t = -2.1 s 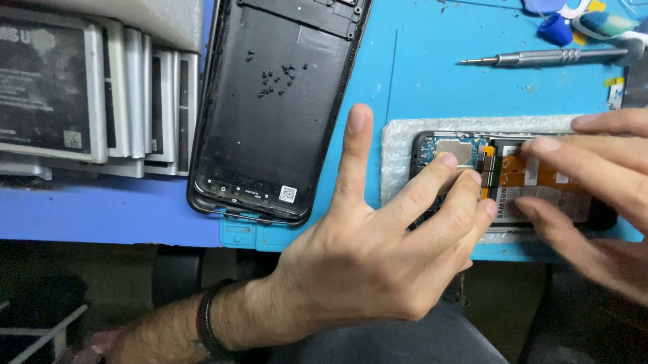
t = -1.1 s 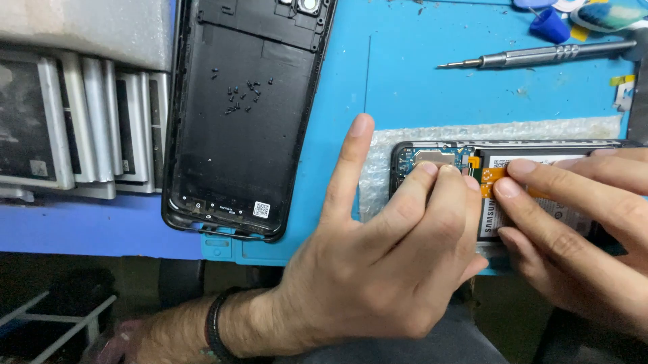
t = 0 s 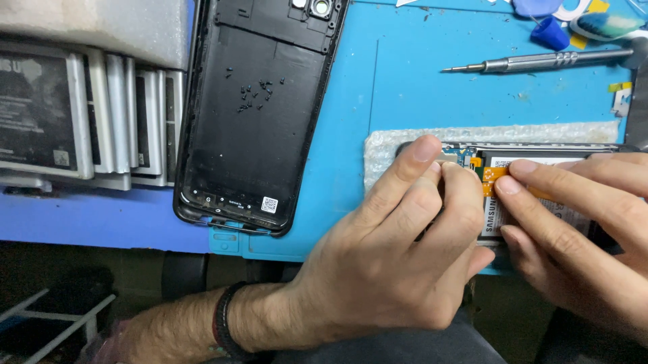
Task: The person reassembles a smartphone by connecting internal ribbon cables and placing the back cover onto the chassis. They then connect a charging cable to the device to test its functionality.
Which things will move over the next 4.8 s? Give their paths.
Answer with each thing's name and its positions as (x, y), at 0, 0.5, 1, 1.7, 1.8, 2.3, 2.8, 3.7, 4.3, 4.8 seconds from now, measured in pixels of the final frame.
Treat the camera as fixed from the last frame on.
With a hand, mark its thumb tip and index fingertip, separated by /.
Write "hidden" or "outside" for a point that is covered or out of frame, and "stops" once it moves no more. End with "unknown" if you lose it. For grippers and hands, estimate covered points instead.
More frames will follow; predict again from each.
black plastic motherboard cover: (278, 22) (278, 22) (278, 22) (278, 22) (278, 22) (278, 22) (278, 22) outside outside outside
left hand: (499, 237)/(475, 188) (494, 229)/(472, 185) (499, 273)/(471, 176) (482, 275)/(470, 194) (481, 265)/(471, 192) (475, 241)/(469, 186) (491, 287)/(466, 179) (475, 267)/(463, 206) (473, 268)/(462, 203) (476, 267)/(458, 212)
right hand: (509, 227)/(503, 187) (512, 223)/(501, 187) (510, 227)/(497, 185) (510, 205)/(486, 193) (511, 209)/(485, 195) (507, 213)/(484, 193) (509, 208)/(489, 186) (314, 34)/outside outside/(312, 44) outside

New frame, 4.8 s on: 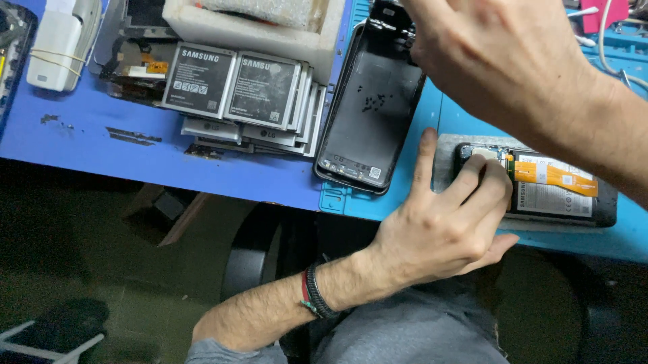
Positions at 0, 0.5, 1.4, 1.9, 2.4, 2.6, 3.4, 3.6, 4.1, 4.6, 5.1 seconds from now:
black plastic motherboard cover: (390, 28) (531, 41) (513, 170) (493, 177) (494, 179) (490, 178) (486, 177) (493, 179) (503, 177) (483, 155) (498, 160)
left hand: (510, 233)/(498, 182) (510, 232)/(499, 175) (440, 159)/(506, 103) (454, 169)/(514, 147) (478, 201)/(515, 146) (471, 219)/(510, 148) (472, 212)/(473, 156) (481, 217)/(473, 149) (488, 217)/(482, 145) (491, 208)/(520, 120) (498, 160)/(499, 156)
right hand: (455, 14)/(430, 3) (564, 24)/(557, 10) (516, 183)/(539, 135) (506, 175)/(518, 145) (498, 181)/(514, 143) (496, 187)/(505, 144) (493, 201)/(498, 144) (491, 203)/(496, 140) (503, 193)/(513, 155) (512, 217)/(510, 194) (514, 226)/(510, 206)

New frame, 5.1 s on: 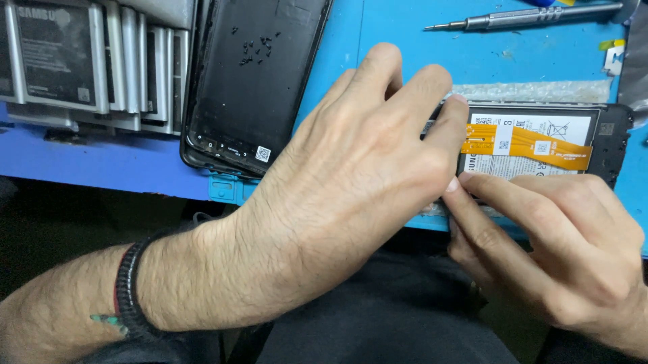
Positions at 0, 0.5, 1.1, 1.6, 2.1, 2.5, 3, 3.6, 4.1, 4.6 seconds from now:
black plastic motherboard cover: (430, 129) (433, 182) (429, 170) (434, 156) (429, 155) (411, 144) (411, 142) (404, 140) (407, 139) (401, 144)
left hand: (429, 130)/(430, 123) (426, 194)/(421, 139) (418, 211)/(437, 61) (399, 132)/(393, 157) (425, 216)/(403, 114) (369, 224)/(323, 122) (382, 232)/(369, 149) (385, 201)/(349, 159) (404, 237)/(363, 168) (381, 214)/(367, 131)
right hand: (455, 218)/(450, 192) (453, 227)/(446, 179) (471, 214)/(450, 165) (468, 199)/(436, 175) (465, 213)/(427, 167) (485, 196)/(431, 158) (487, 191)/(428, 160) (478, 197)/(426, 162) (477, 203)/(423, 156) (402, 215)/(393, 135)

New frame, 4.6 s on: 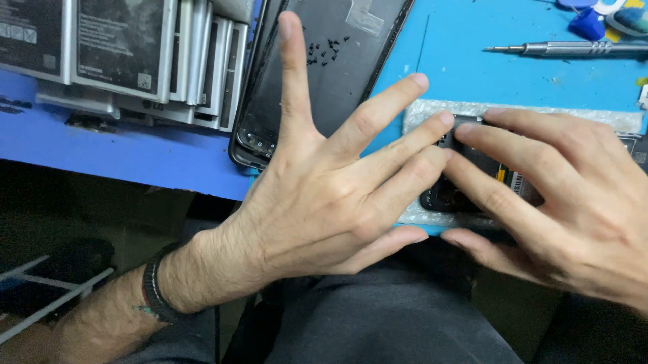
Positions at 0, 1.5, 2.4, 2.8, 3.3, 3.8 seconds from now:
left hand: (427, 231)/(431, 153) (428, 212)/(413, 157) (393, 186)/(404, 155) (390, 194)/(401, 173) (385, 191)/(405, 165) (419, 198)/(429, 172)
right hand: (446, 234)/(446, 157) (464, 200)/(453, 151) (453, 216)/(442, 144) (461, 199)/(438, 140) (476, 219)/(445, 145) (475, 233)/(470, 177)

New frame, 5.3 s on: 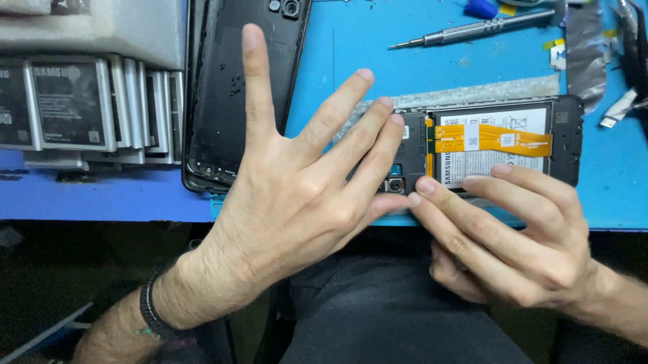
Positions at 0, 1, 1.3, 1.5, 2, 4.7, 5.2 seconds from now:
black plastic motherboard cover: (405, 154) (427, 159) (428, 159) (424, 160) (424, 162) hidden hidden
left hand: (432, 199)/(394, 119) (440, 205)/(434, 106) (452, 193)/(446, 100) (448, 196)/(440, 107) (467, 196)/(425, 116) (417, 218)/(384, 104) (420, 217)/(396, 106)
right hand: (442, 244)/(416, 199) (586, 223)/(562, 190) (558, 226)/(558, 192) (570, 220)/(585, 169) (548, 212)/(553, 157) unknown

